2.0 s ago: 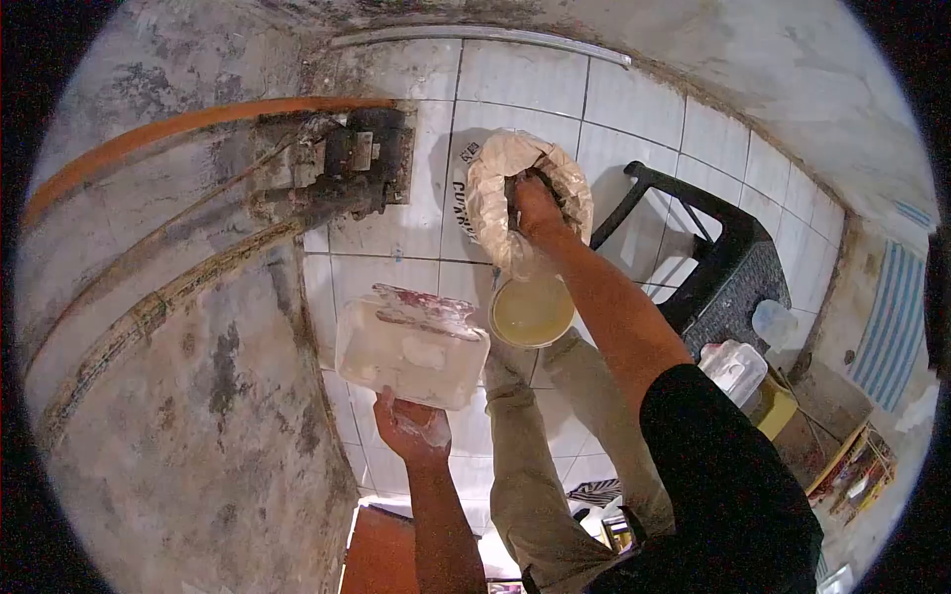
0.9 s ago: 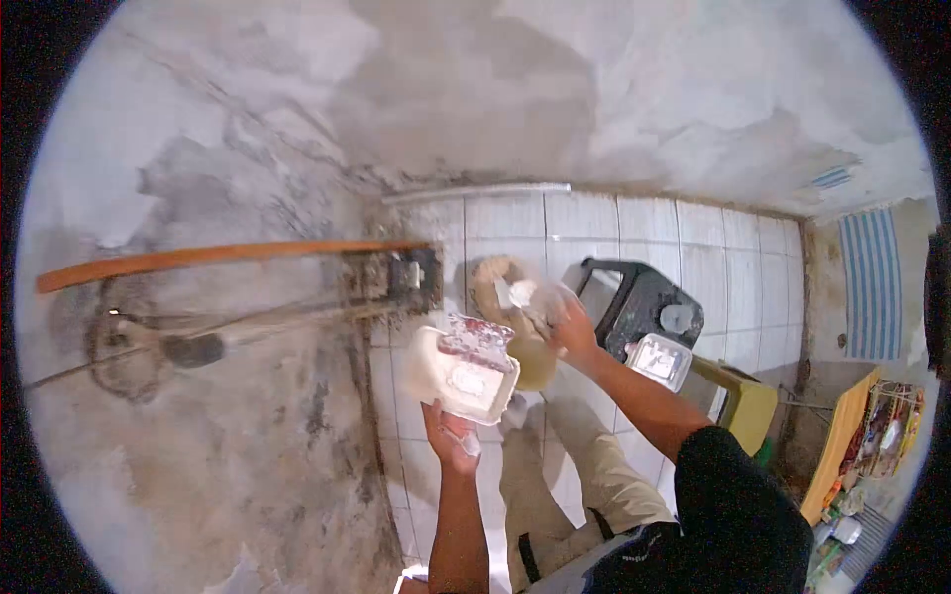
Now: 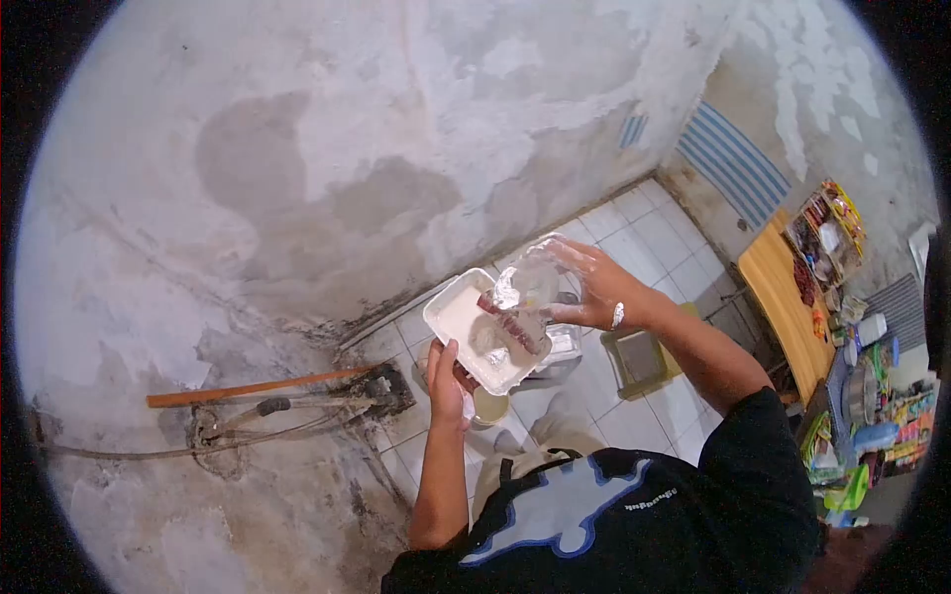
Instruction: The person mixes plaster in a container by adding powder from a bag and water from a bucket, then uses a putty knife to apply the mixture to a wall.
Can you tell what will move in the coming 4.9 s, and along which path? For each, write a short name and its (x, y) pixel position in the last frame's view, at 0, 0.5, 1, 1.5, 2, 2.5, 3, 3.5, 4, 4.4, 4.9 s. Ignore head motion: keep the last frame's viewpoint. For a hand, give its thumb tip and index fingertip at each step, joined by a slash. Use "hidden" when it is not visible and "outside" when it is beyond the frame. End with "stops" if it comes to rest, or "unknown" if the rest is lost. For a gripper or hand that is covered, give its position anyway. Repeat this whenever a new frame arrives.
white rectangular plastic container: (484, 331) (518, 331) (537, 330) (522, 337) (476, 341) (426, 367) (384, 408) (374, 433) (383, 438) (417, 422) (509, 405)
plaster-smeared red putty knife: (514, 316) (556, 340) (573, 344) (542, 320) (507, 292) (443, 315) (381, 381) (414, 419) (420, 423) (429, 396) (512, 367)
clear plastic scoop cup: (529, 279) (553, 299) (574, 311) (558, 322) (511, 341) (450, 368) (379, 390) (354, 424) (360, 438) (417, 388) (528, 315)
left hand: (451, 343)/(456, 330) (482, 331)/(489, 319) (501, 333)/(507, 321) (487, 341)/(492, 330) (442, 353)/(449, 340) (395, 386)/(403, 369) (356, 428)/(367, 414) (353, 458)/(357, 446) (367, 467)/(367, 451) (399, 455)/(402, 431) (504, 431)/(487, 413)
right hand: (549, 321)/(535, 255) (566, 337)/(542, 276) (581, 346)/(563, 288) (579, 357)/(543, 315) (531, 373)/(497, 317) (471, 403)/(443, 351) (397, 418)/(363, 363) (372, 449)/(341, 410) (362, 462)/(335, 426) (445, 408)/(382, 364) (550, 325)/(529, 301)

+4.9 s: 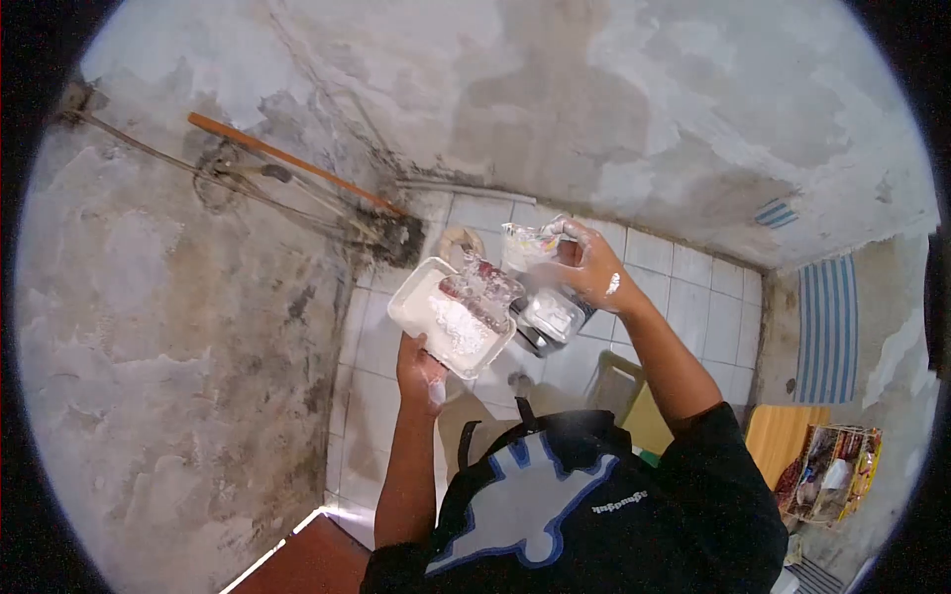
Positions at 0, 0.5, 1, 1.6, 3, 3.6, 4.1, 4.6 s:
white rectangular plastic container: (450, 318) (478, 373) (474, 377) (483, 356) (382, 344) (352, 352) (370, 359) (351, 357)
plaster-smeared red putty knife: (483, 288) (498, 347) (493, 353) (524, 333) (393, 314) (378, 342) (368, 350) (354, 346)
clear plastic scoop cup: (529, 249) (555, 315) (549, 321) (549, 311) (549, 311) (549, 311) (549, 311) hidden
left hand: (423, 334)/(428, 308) (457, 386)/(456, 369) (454, 389)/(455, 374) (448, 365)/(468, 345) (329, 351)/(369, 314) (300, 364)/(340, 316) (317, 359)/(358, 320) (301, 363)/(337, 319)
right hand: (537, 275)/(543, 239) (554, 322)/(563, 322) (544, 332)/(549, 329) (554, 328)/(535, 324) (415, 342)/(416, 300) (402, 362)/(403, 323) (379, 366)/(403, 363) (370, 371)/(384, 354)

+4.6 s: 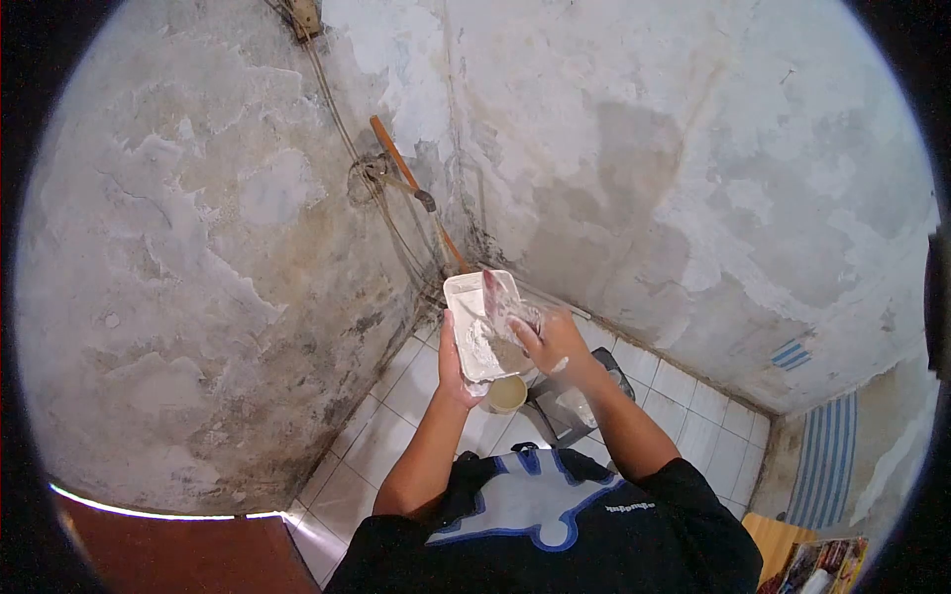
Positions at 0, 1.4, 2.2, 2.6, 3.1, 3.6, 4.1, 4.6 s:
white rectangular plastic container: (486, 325) (474, 321) (478, 325) (477, 325) (464, 324) (460, 315) (475, 317) (477, 315)
plaster-smeared red putty knife: (507, 309) (493, 309) (492, 320) (489, 326) (478, 320) (477, 310) stops
left hand: (448, 313)/(486, 298) (434, 313)/(473, 295) (435, 315)/(472, 296) (438, 316)/(477, 298) (426, 319)/(462, 300) (422, 308)/(460, 289) (436, 308)/(477, 291) (440, 306)/(480, 290)
right hand: (515, 325)/(520, 324) (502, 334)/(508, 330) (507, 339)/(511, 332) (505, 343)/(514, 341) (490, 337)/(494, 332) (490, 330)/(497, 325) stops

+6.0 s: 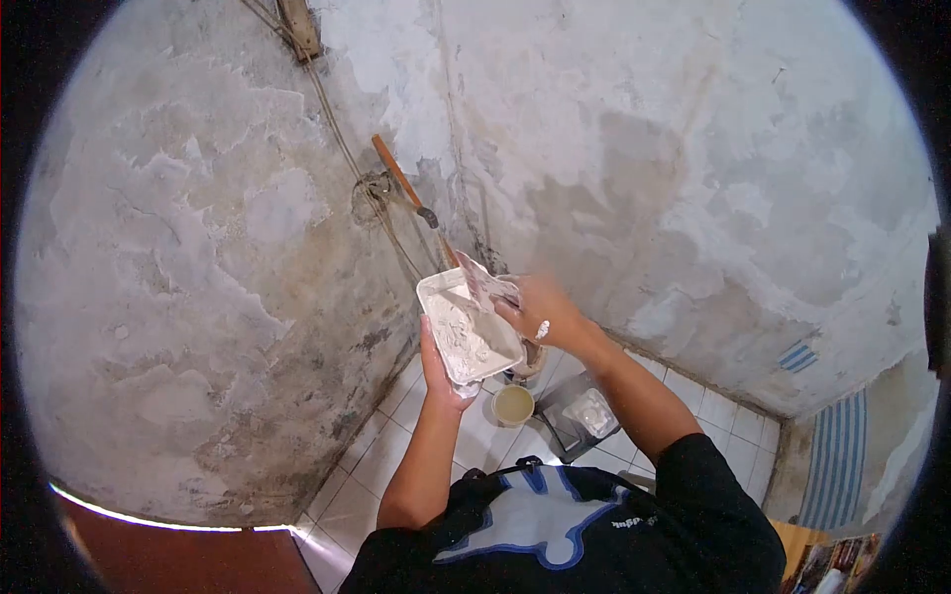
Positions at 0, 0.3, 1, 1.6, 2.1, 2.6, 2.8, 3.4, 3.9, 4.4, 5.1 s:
white rectangular plastic container: (470, 325) (450, 326) (470, 322) (467, 322) (457, 330) (465, 327) (454, 323) (431, 329) (413, 334) (440, 343) (423, 343)
plaster-smeared red putty knife: (483, 285) (472, 328) (482, 315) (484, 320) (483, 300) (478, 285) (457, 318) (453, 322) (428, 345) (444, 351) (419, 328)
left hand: (425, 319)/(461, 301) (412, 321)/(445, 300) (428, 313)/(470, 295) (422, 314)/(461, 294) (414, 325)/(452, 302) (418, 320)/(453, 299) (418, 316)/(457, 296) (388, 322)/(425, 303) (378, 326)/(412, 309) (400, 331)/(440, 316) (378, 332)/(425, 318)
right hand: (498, 304)/(502, 294) (488, 345)/(488, 335) (498, 337)/(512, 333) (499, 338)/(520, 332) (495, 321)/(510, 315) (491, 309)/(505, 306) (477, 332)/(490, 327) (473, 342)/(480, 334) (435, 362)/(444, 352) (451, 368)/(462, 368) (432, 354)/(443, 345)

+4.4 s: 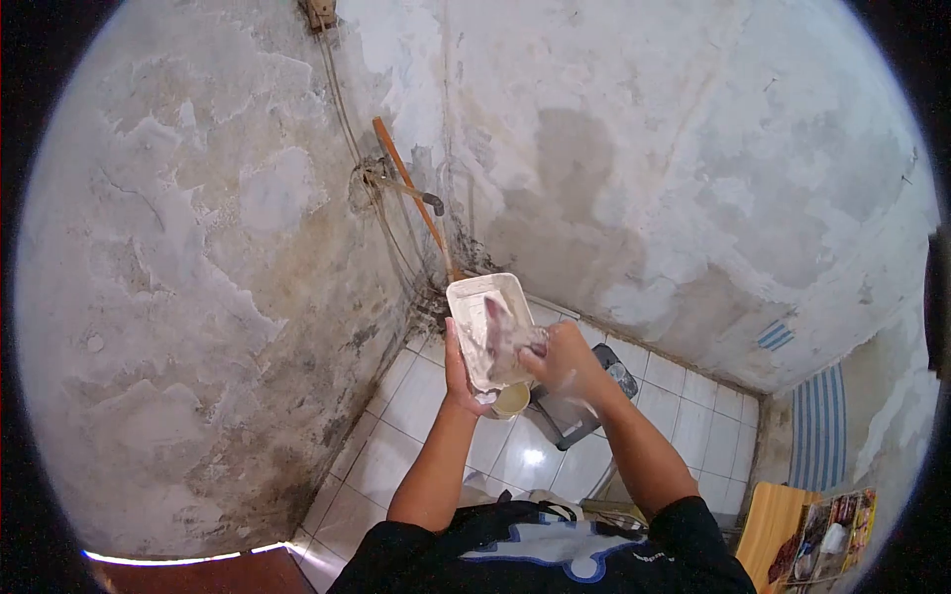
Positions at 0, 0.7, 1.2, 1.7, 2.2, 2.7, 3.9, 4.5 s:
white rectangular plastic container: (492, 331) (479, 332) (468, 324) (476, 331) (473, 336) (461, 331) stops
plaster-smeared red putty knife: (510, 337) (486, 315) (500, 326) (488, 315) (482, 369) (478, 355) (527, 324) (554, 306)
left hand: (449, 320)/(488, 303) (427, 322)/(477, 305) (430, 317)/(462, 301) (426, 323)/(470, 305) (422, 331)/(470, 312) (418, 327)/(459, 305) (424, 326)/(463, 305) (419, 323)/(457, 300)
right hand: (521, 354)/(528, 354) (504, 341)/(510, 331) (515, 351)/(521, 344) (503, 337)/(501, 325) (501, 371)/(492, 357) (504, 361)/(495, 347) (540, 328)/(543, 335) (565, 322)/(562, 323)

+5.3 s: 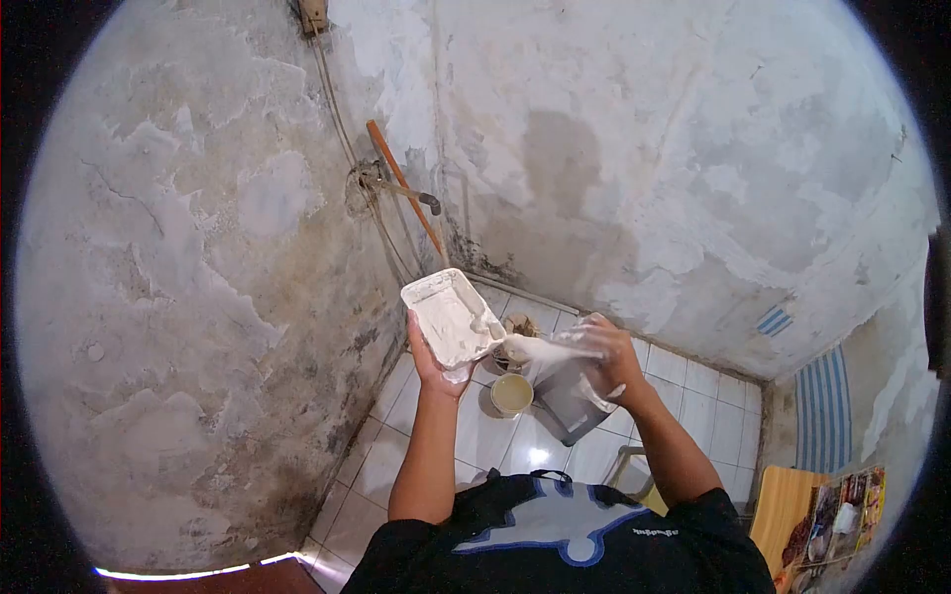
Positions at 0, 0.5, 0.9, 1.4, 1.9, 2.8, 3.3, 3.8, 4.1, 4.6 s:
white rectangular plastic container: (453, 318) (489, 332) (493, 327) (491, 315) (500, 319) (498, 327) (490, 323) (467, 319) (489, 328) (521, 345)
plaster-smeared red putty knife: (550, 350) (548, 305) (550, 280) (547, 330) (533, 349) (517, 336) (513, 339) (536, 360) (560, 318) (551, 321)
left hand: (413, 314)/(450, 290) (443, 320)/(482, 304) (452, 312)/(487, 300) (457, 301)/(488, 290) (472, 309)/(500, 300) (454, 315)/(492, 303) (448, 313)/(485, 302) (438, 310)/(466, 297) (455, 319)/(482, 308) (483, 326)/(518, 321)
right hand: (569, 356)/(557, 340) (561, 307)/(556, 310) (565, 293)/(565, 287) (549, 343)/(555, 335) (540, 348)/(537, 356) (534, 348)/(527, 336) (547, 352)/(530, 335) (564, 375)/(550, 355) (571, 334)/(574, 331) (552, 323)/(567, 325)

